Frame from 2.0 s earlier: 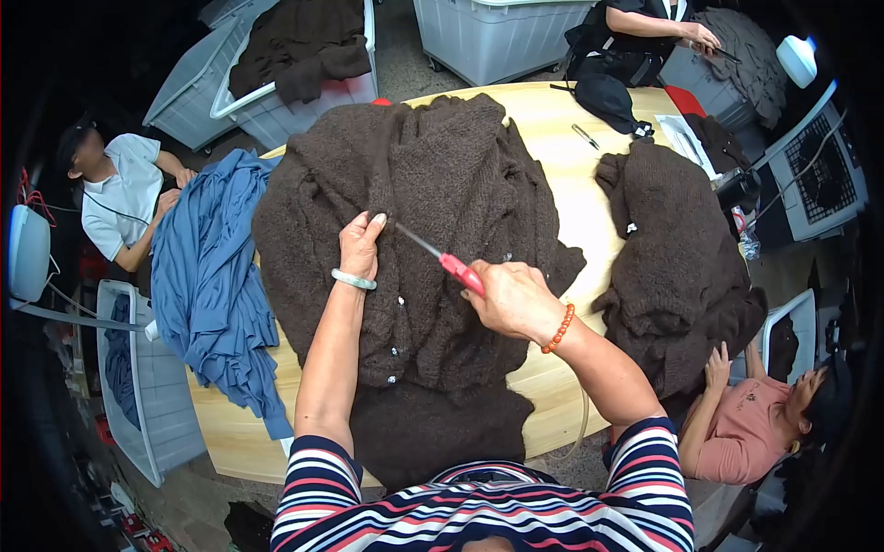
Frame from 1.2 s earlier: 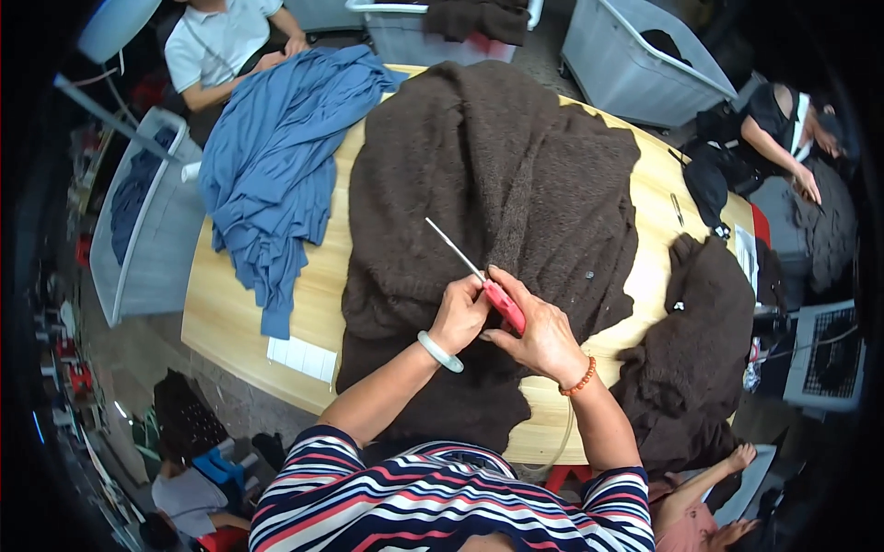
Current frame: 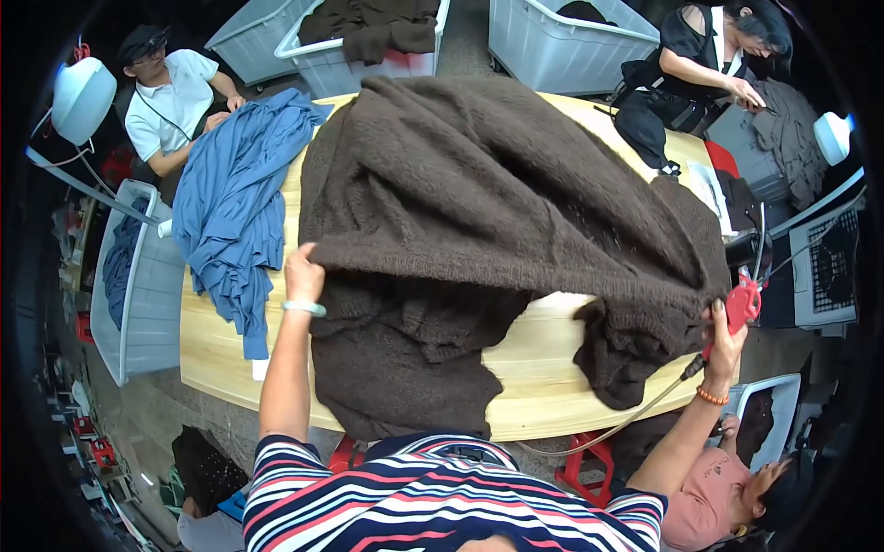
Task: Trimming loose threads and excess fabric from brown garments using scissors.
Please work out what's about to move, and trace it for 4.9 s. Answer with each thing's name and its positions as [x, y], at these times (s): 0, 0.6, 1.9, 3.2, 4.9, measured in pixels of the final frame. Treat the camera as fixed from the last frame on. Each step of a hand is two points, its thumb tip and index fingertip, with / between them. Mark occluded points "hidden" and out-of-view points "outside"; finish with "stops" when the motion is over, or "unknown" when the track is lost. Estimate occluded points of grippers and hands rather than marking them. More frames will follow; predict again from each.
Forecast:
red-handled trimming tool: [745, 295] [606, 393] [518, 379] [504, 388] [522, 305]
brown knit cardigan: [497, 193] [502, 234] [486, 239] [480, 230] [482, 223]
left hand: [310, 262]/[318, 240] [446, 370]/[461, 364] [455, 315]/[446, 304] [407, 297]/[410, 286] [577, 371]/[579, 369]
right hand: [716, 300]/[712, 304] [597, 411]/[604, 406] [528, 395]/[530, 385] [517, 405]/[518, 393] [529, 335]/[525, 306]

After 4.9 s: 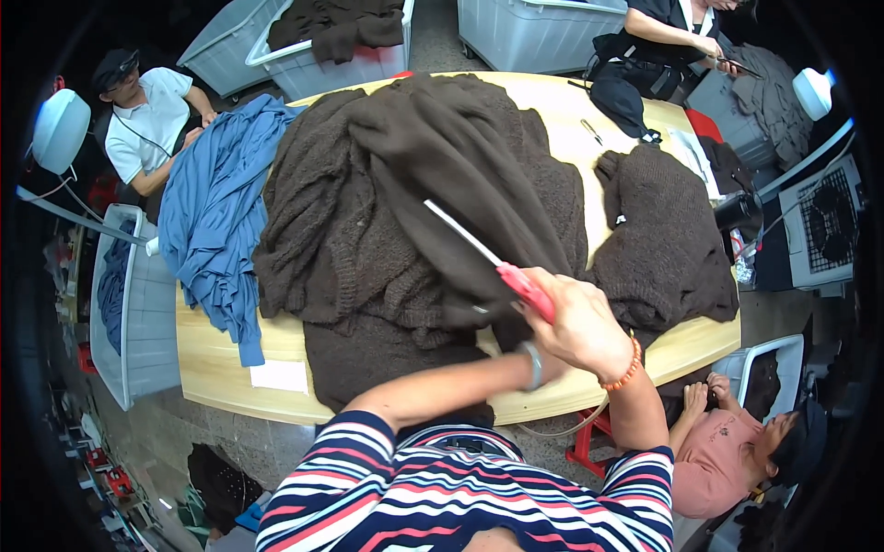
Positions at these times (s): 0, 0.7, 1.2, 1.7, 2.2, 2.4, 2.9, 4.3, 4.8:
red-handled trimming tool: [514, 277] [648, 315] [578, 326] [560, 316] [522, 274] [501, 248] [477, 243] [420, 372] [509, 331]
brown knit cardigan: [470, 200] [602, 271] stops
brown knit cardigan: [352, 228] [352, 228] [492, 199] [442, 191] [448, 193] [450, 191] [452, 191] [447, 205] [443, 195]
left hand: [578, 345]/[580, 343] [469, 289]/[474, 255] [477, 221]/[497, 197] [403, 183]/[394, 155] [440, 189]/[436, 177] [438, 193]/[437, 185] [425, 176]/[421, 158] [347, 156]/[349, 149] [459, 237]/[455, 202]
right hand: [523, 307]/[518, 278] [641, 334]/[650, 317] [584, 347]/[584, 320] [567, 334]/[568, 310] [537, 295]/[531, 273] [517, 271]/[515, 258] [483, 267]/[484, 241] [452, 383]/[426, 346] [518, 350]/[511, 313]

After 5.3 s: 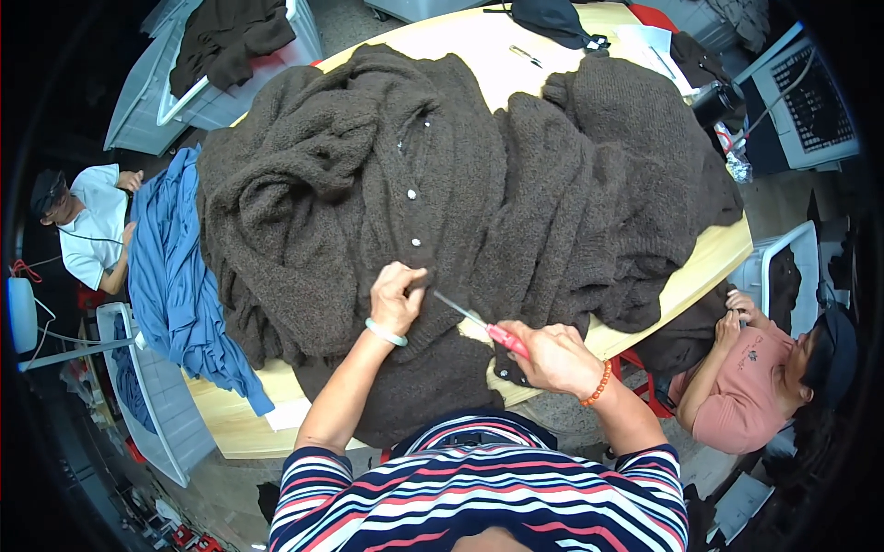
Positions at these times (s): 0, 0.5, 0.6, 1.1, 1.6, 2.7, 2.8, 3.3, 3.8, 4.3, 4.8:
red-handled trimming tool: [499, 334] [502, 327] [500, 321] [484, 300] [483, 272] [451, 210] [447, 209] [496, 214] [558, 233] [535, 259] [450, 334]
brown knit cardigan: [380, 200] [390, 201] [390, 198] [389, 197] [385, 189] [384, 188] [383, 188] [401, 182] [391, 183] [379, 205] [374, 205]
left hand: [421, 290]/[426, 276] [435, 267]/[424, 251] [431, 240]/[424, 223] [425, 239]/[418, 230] [406, 197]/[406, 195] [376, 150]/[383, 149] [373, 150]/[380, 149] [424, 192]/[410, 157] [450, 302]/[463, 267] [335, 272]/[327, 254] [360, 275]/[360, 272]
right hand: [517, 351]/[506, 322] [517, 343]/[510, 323] [514, 335]/[507, 314] [505, 315]/[502, 298] [500, 290]/[498, 275] [467, 234]/[470, 221] [462, 231]/[466, 217] [492, 240]/[498, 224] [547, 251]/[552, 236] [528, 278]/[531, 252] [466, 358]/[463, 338]

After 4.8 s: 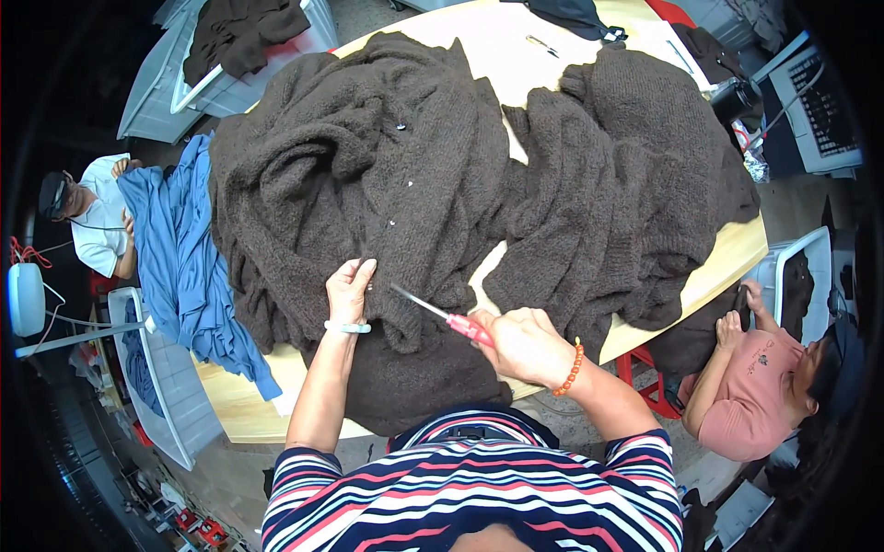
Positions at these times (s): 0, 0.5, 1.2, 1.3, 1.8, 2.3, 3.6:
red-handled trimming tool: [461, 324] [468, 317] [468, 309] [460, 327] [489, 277] [474, 284] [490, 240]
brown knit cardigan: [387, 193] [387, 202] [387, 196] [388, 195] [387, 191] [391, 192] [403, 181]
left hand: [372, 263]/[372, 260] [382, 285]/[380, 274] [386, 264]/[384, 258] [383, 266]/[380, 260] [411, 232]/[406, 225] [403, 239]/[403, 238] [413, 203]/[413, 200]
right hand: [477, 350]/[475, 329] [485, 333]/[481, 315] [486, 327]/[484, 310] [482, 338]/[481, 321] [502, 295]/[502, 282] [490, 299]/[496, 289] [503, 265]/[507, 251]

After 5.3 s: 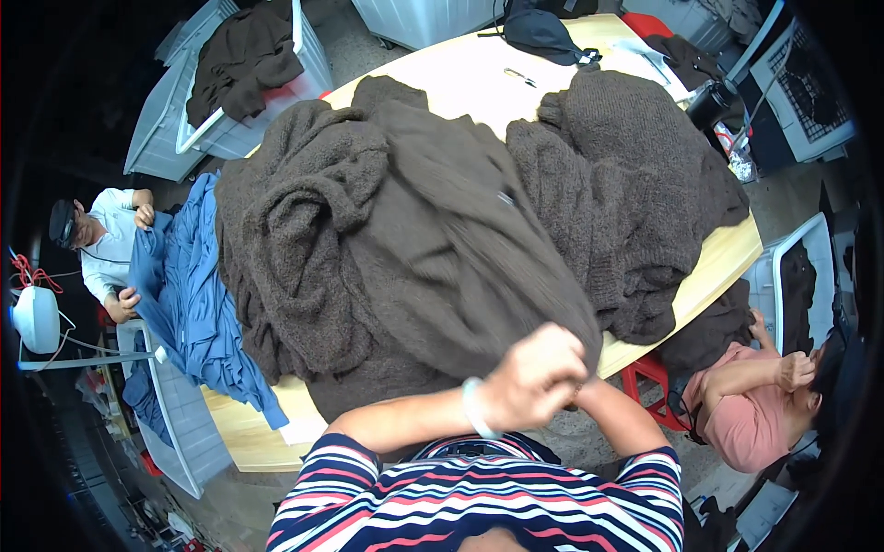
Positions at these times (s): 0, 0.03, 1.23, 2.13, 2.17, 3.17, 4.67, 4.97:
red-handled trimming tool: hidden hidden [571, 270] [541, 324] [536, 329] [479, 364] [493, 359] [501, 346]
brown knit cardigan: [463, 241] [479, 249] [556, 245] stops
brown knit cardigan: [315, 235] [315, 235] [345, 259] [388, 238] stops
left hand: [570, 377]/[571, 372] [576, 390]/[580, 385] [460, 367]/[460, 346] [427, 317]/[429, 307] [421, 313]/[424, 303] [412, 311]/[415, 304] [429, 309]/[426, 300] [436, 282]/[416, 268]
right hand: [523, 361]/[517, 349] [522, 359]/[516, 347] [573, 292]/[569, 258] [543, 342]/[539, 309] [540, 348]/[535, 316] [501, 383]/[496, 365] [510, 372]/[506, 354] [516, 360]/[513, 345]

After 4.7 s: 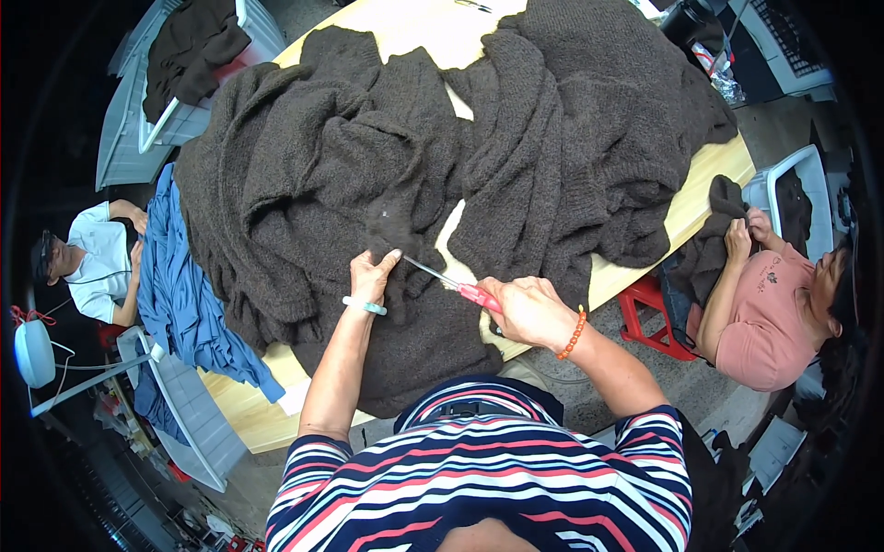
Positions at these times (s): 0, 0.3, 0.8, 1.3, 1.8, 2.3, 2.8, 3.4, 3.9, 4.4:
red-handled trimming tool: [472, 293] [479, 278] [471, 265] [467, 253] [470, 275] [505, 276] [519, 237] [518, 245] [517, 216] [348, 283]
brown knit cardigan: [345, 193] [344, 187] [341, 186] [348, 186] [342, 188] [333, 195] [337, 194] [349, 213] [366, 228] [380, 213]
left hand: [401, 249]/[398, 241] [405, 220]/[383, 209] [398, 223]/[392, 228] [392, 225]/[394, 225] [389, 227]/[392, 221] [332, 222]/[311, 212] [396, 267]/[392, 250] [335, 266]/[304, 245] [459, 289]/[462, 283] [485, 290]/[478, 292]
right hand: [493, 305]/[486, 286] [497, 290]/[492, 275] [491, 277]/[492, 264] [489, 271]/[488, 261] [486, 299]/[482, 281] [511, 295]/[508, 275] [523, 257]/[520, 236] [521, 263]/[523, 248] [514, 239]/[510, 215] [379, 294]/[358, 260]

